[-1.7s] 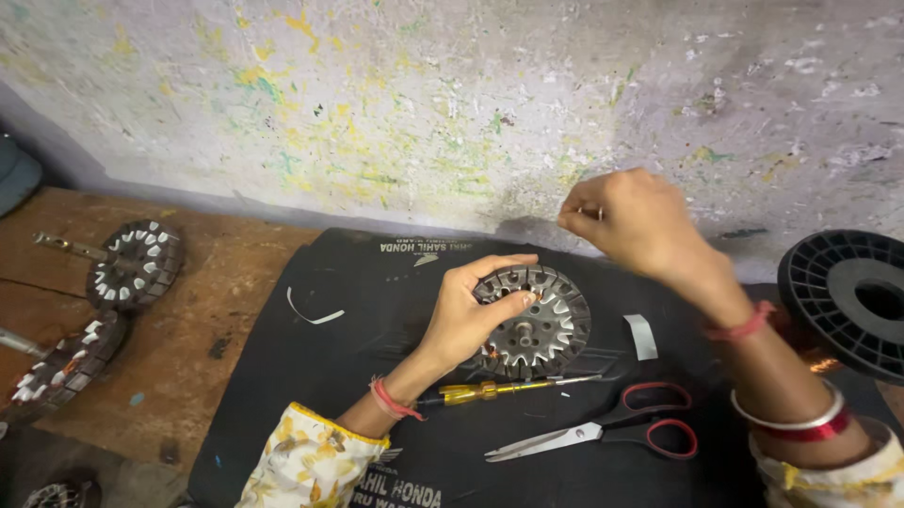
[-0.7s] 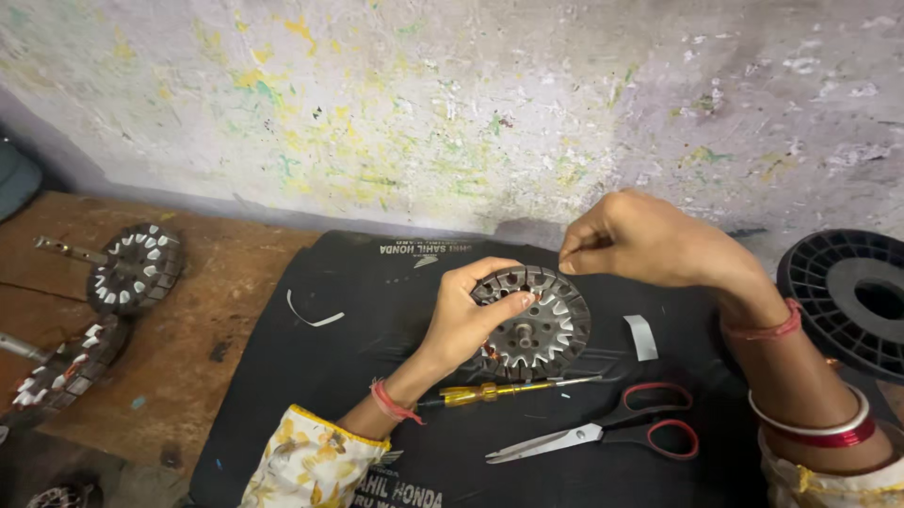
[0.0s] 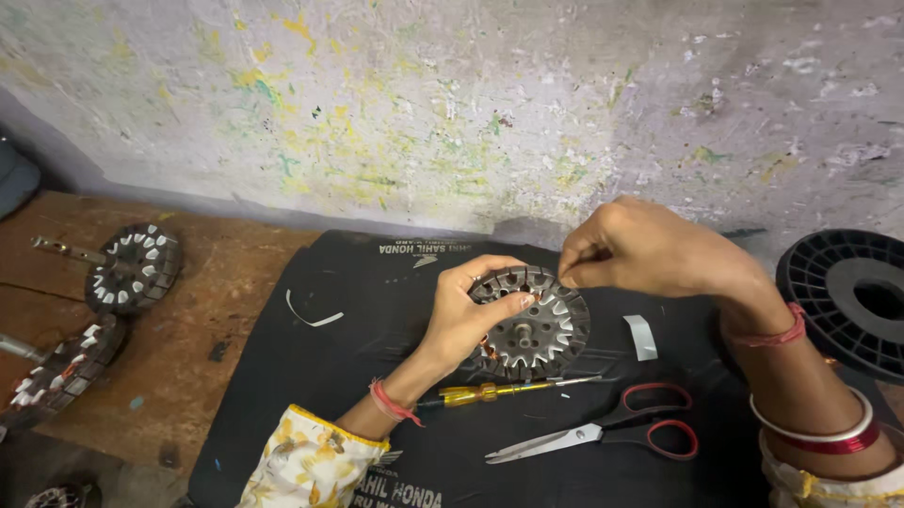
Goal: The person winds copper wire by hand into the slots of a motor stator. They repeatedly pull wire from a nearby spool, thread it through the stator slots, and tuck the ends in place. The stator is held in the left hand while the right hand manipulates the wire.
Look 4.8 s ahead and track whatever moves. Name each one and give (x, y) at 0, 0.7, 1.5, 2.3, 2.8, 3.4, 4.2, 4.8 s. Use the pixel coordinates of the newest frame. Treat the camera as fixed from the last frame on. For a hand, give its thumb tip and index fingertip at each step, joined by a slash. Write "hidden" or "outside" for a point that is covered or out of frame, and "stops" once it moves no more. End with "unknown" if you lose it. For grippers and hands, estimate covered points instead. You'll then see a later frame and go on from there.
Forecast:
black spool of copper wire: (843, 316) (843, 316) (808, 317) (812, 307) (841, 301) stops
thin copper wire strand: (558, 285) (541, 316) (544, 326) (519, 339) (540, 283) (531, 269) stops
left hand: (528, 301)/(527, 273) (526, 325)/(533, 309) (534, 329)/(525, 324) (513, 345)/(503, 343) (517, 296)/(505, 299) (532, 309)/(520, 311) (509, 306)/(497, 244) (545, 301)/(532, 238)
right hand: (564, 285)/(557, 271) (548, 328)/(539, 310) (757, 278)/(818, 233) (753, 309)/(779, 244) (562, 272)/(557, 265) (531, 241)/(533, 239) (541, 262)/(544, 259) (549, 264)/(544, 261)

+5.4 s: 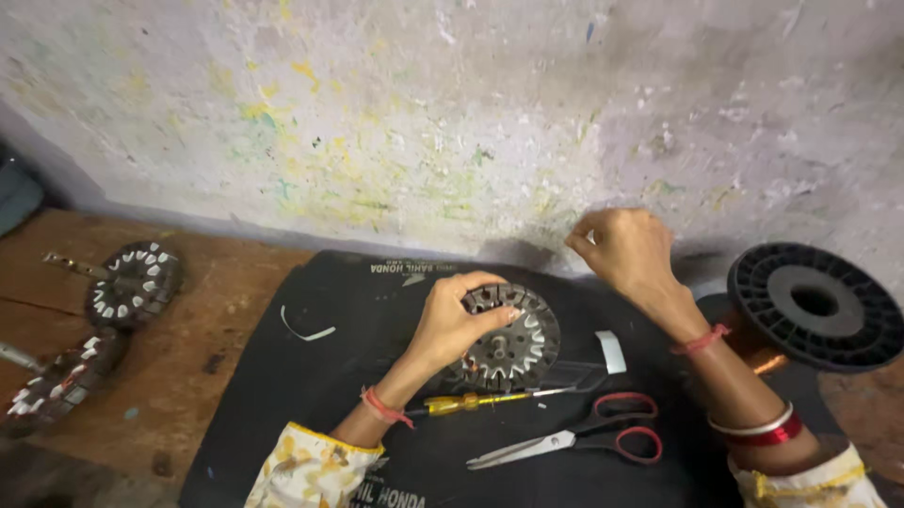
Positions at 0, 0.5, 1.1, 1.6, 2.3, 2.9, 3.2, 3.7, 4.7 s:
thin copper wire strand: (562, 248) (563, 265) (531, 344) (552, 357) (507, 334) (496, 287) (497, 289) (506, 291) (524, 276)
left hand: (511, 315)/(505, 291) (508, 315)/(501, 283) (503, 318)/(496, 290) (503, 319)/(494, 291) (491, 324)/(508, 314) (495, 316)/(494, 309) (496, 315)/(495, 308) (482, 299)/(463, 266) (507, 318)/(508, 292)
right hand: (572, 241)/(578, 236) (578, 257)/(585, 251) (533, 348)/(533, 336) (563, 363)/(555, 350) (517, 346)/(506, 343) (506, 277)/(505, 276) (506, 285)/(503, 285) (517, 295)/(511, 293) (547, 270)/(544, 264)

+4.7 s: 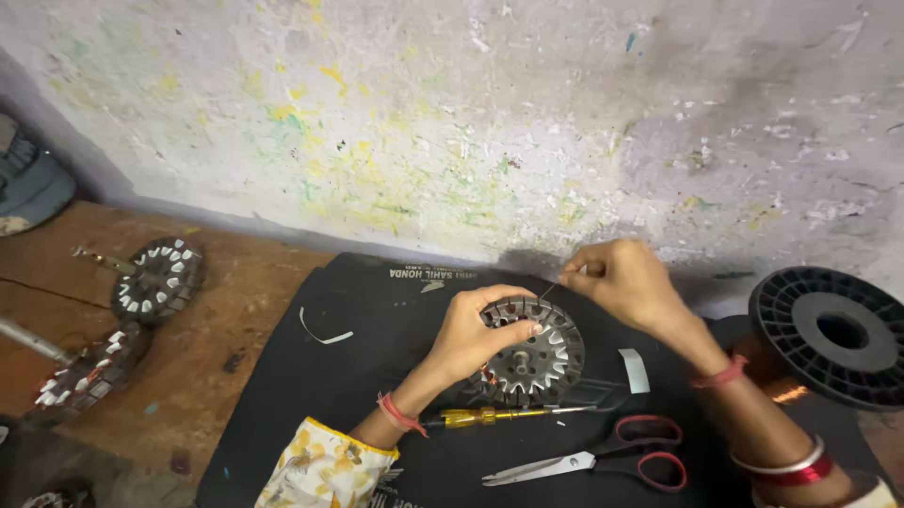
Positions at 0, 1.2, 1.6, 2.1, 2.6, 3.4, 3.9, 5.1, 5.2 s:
thin copper wire strand: (549, 288) (553, 344) (549, 374) (532, 336) (522, 300) (543, 303) (564, 308) (548, 345) (549, 345)
left hand: (533, 331)/(534, 304) (533, 332)/(528, 300) (532, 334)/(529, 294) (520, 343)/(528, 335) (523, 326)/(517, 324) (530, 325)/(532, 281) (519, 308)/(533, 285) (529, 333)/(533, 290) (528, 333)/(530, 289)
right hand: (574, 283)/(571, 275) (567, 348)/(552, 337) (565, 379)/(541, 373) (547, 333)/(534, 331) (528, 290)/(526, 288) (556, 315)/(545, 311) (577, 307)/(566, 305) (569, 350)/(547, 337) (570, 353)/(548, 339)

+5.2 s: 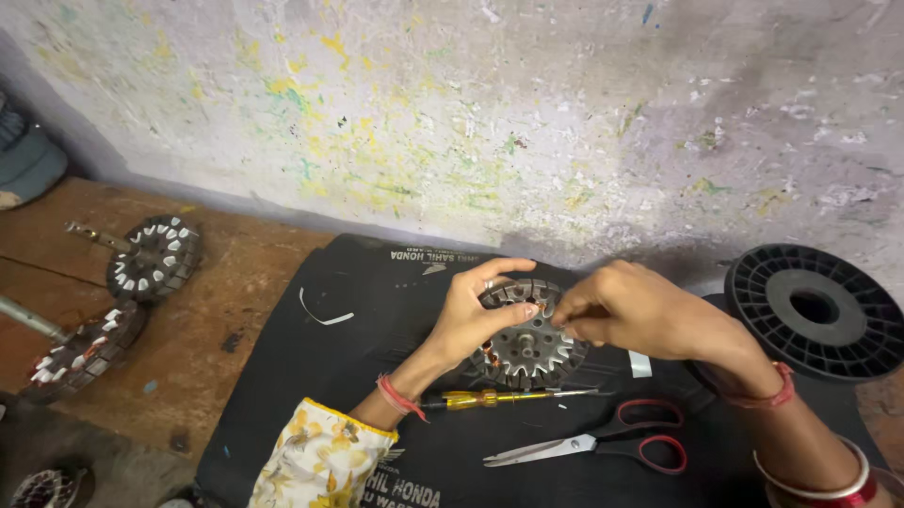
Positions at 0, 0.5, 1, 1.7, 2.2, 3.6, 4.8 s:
black spool of copper wire: (798, 322) (798, 322) (798, 322) (798, 322) (798, 322) (790, 321) (856, 357)
thin copper wire strand: (552, 325) (559, 325) (554, 341) (559, 352) (558, 348) (592, 428) (556, 324)
left hand: (531, 312)/(534, 269) (522, 291)/(514, 250) (538, 316)/(534, 268) (533, 329)/(533, 260) (530, 308)/(527, 267) (545, 401)/(552, 395) (517, 324)/(515, 324)
right hand: (575, 333)/(552, 319) (572, 327)/(560, 320) (571, 348)/(556, 336) (579, 362)/(563, 353) (577, 360)/(559, 353) (717, 290)/(778, 215) (583, 324)/(570, 322)

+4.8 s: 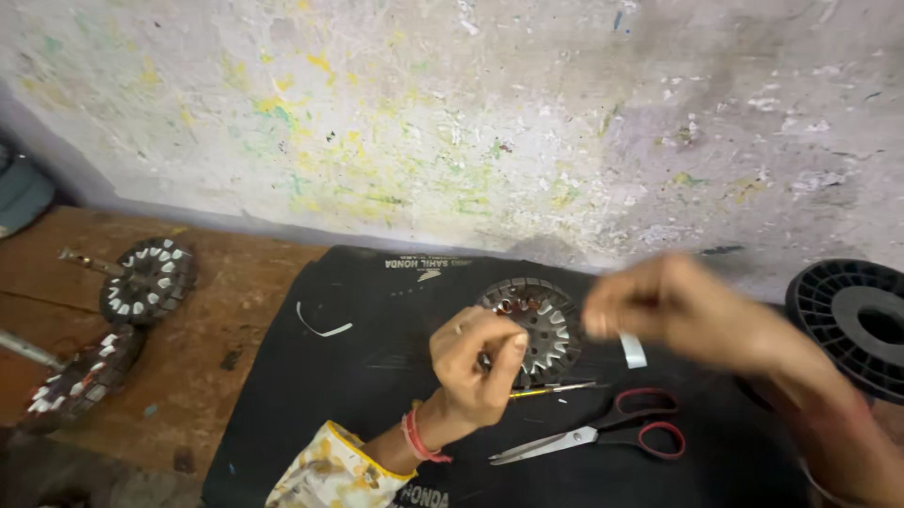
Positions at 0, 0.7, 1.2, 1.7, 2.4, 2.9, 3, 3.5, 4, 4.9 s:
thin copper wire strand: (557, 332) (538, 276) (536, 279) (535, 280) (534, 275) (547, 273) (547, 275) (547, 271) (556, 264) (543, 279)
left hand: (519, 334)/(516, 334) (528, 321)/(529, 318) (531, 325)/(538, 328) (528, 326)/(535, 328) (510, 303)/(516, 292) (551, 320)/(557, 288) (554, 332)/(563, 295) (543, 307)/(544, 279) (545, 312)/(547, 283) (540, 309)/(539, 294)
right hand: (583, 330)/(570, 329) (544, 239)/(548, 239) (533, 238)/(537, 241) (529, 238)/(534, 245) (542, 265)/(543, 262) (555, 269)/(551, 265) (555, 270)/(553, 268) (557, 269)/(558, 265) (561, 260)/(566, 257) (566, 299)/(521, 276)

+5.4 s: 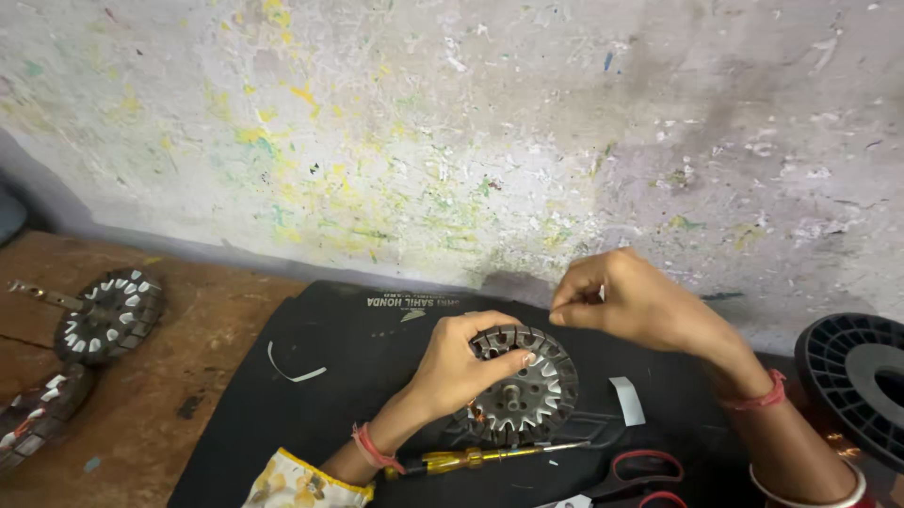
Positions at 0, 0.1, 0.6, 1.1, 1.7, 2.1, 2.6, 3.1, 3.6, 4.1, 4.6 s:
thin copper wire strand: (548, 322) (550, 335) (555, 366) (555, 412) (518, 336) (513, 335) (511, 332) (530, 331) (549, 326) (552, 389) (549, 392)
left hand: (525, 357)/(521, 333) (524, 358)/(518, 331) (525, 360)/(515, 332) (520, 364)/(516, 315) (518, 360)/(509, 356) (515, 361)/(497, 369) (517, 361)/(494, 370) (521, 366)/(512, 300) (519, 367)/(518, 323) (522, 370)/(516, 320) (506, 377)/(533, 379)
right hand: (558, 321)/(555, 309) (562, 333)/(551, 320) (563, 373)/(552, 359) (568, 420)/(549, 409) (523, 321)/(522, 314) (519, 322)/(517, 318) (525, 325)/(517, 323) (542, 334)/(537, 327) (559, 326)/(556, 315) (565, 397)/(544, 382) (566, 405)/(545, 395)

